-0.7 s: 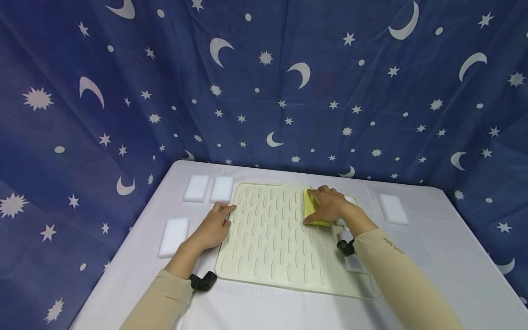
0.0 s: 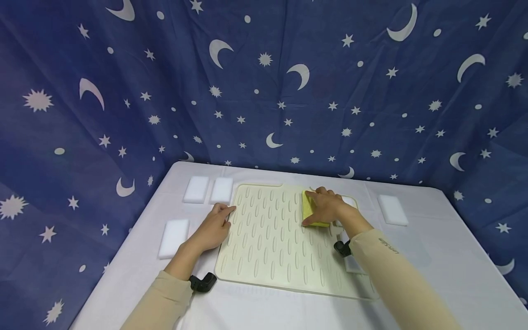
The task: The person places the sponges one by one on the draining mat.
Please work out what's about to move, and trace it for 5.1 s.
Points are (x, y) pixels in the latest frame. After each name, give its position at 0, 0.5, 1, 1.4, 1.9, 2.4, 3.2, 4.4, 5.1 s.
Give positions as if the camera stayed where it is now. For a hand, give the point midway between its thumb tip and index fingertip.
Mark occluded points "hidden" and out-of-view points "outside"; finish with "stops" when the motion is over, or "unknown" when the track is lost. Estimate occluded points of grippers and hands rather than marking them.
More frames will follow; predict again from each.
right hand: (303, 207) (302, 207) (303, 206) (306, 205) (318, 198) (333, 195) (356, 198) (383, 208) (384, 209)

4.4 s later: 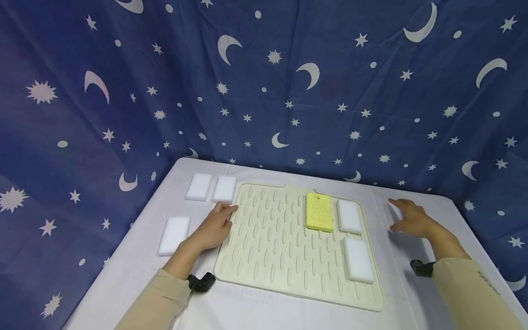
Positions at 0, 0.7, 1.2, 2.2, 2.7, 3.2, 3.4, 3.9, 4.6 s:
white sponge: (397, 214) (397, 214) (396, 214) (396, 214) (396, 215) (394, 215) (393, 215) (390, 215) (384, 216)
right hand: (390, 214) (391, 215) (389, 216) (389, 216) (389, 216) (385, 215) (384, 215) (381, 216) (374, 217)

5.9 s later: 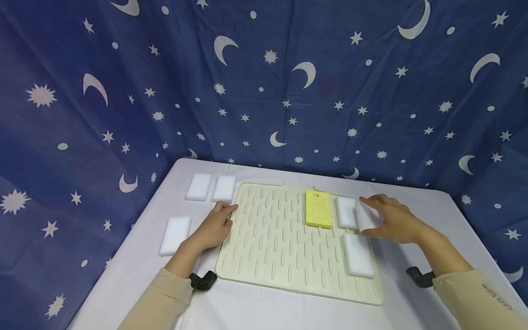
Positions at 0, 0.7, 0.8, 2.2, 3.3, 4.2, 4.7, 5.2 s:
white sponge: (369, 216) (358, 222) (357, 222) (337, 233) (322, 249) stops
right hand: (358, 216) (349, 221) (348, 221) (328, 232) (312, 247) (309, 247) (311, 244) (317, 232)

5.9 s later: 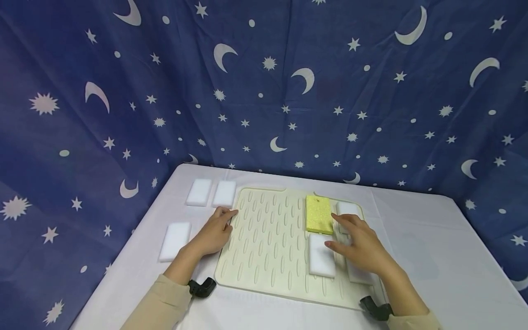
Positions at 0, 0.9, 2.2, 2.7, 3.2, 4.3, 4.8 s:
left hand: (234, 217) (235, 217) (235, 217) (235, 217) (233, 210) (228, 194) (229, 194)
right hand: (328, 228) (353, 220) (366, 233) stops

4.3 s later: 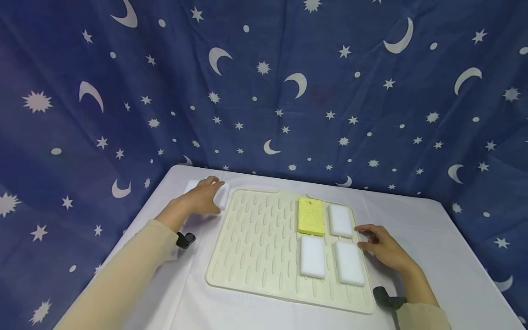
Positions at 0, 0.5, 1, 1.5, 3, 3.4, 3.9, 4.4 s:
white sponge: (220, 195) (221, 195) (221, 196) (222, 195) (240, 198) (248, 200) (257, 203) (264, 205)
left hand: (221, 195) (222, 195) (223, 195) (225, 194) (245, 198) (253, 201) (260, 203) (268, 206)

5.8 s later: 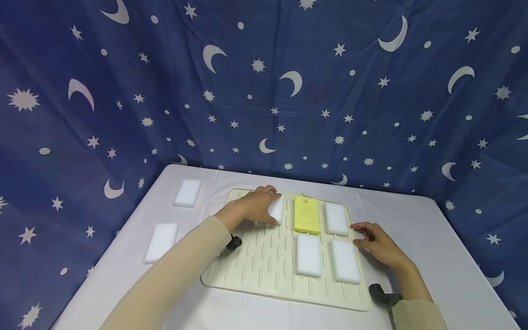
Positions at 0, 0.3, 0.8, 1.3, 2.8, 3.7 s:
left hand: (279, 208) (279, 209) (278, 209) (274, 210) (230, 220) (197, 233)

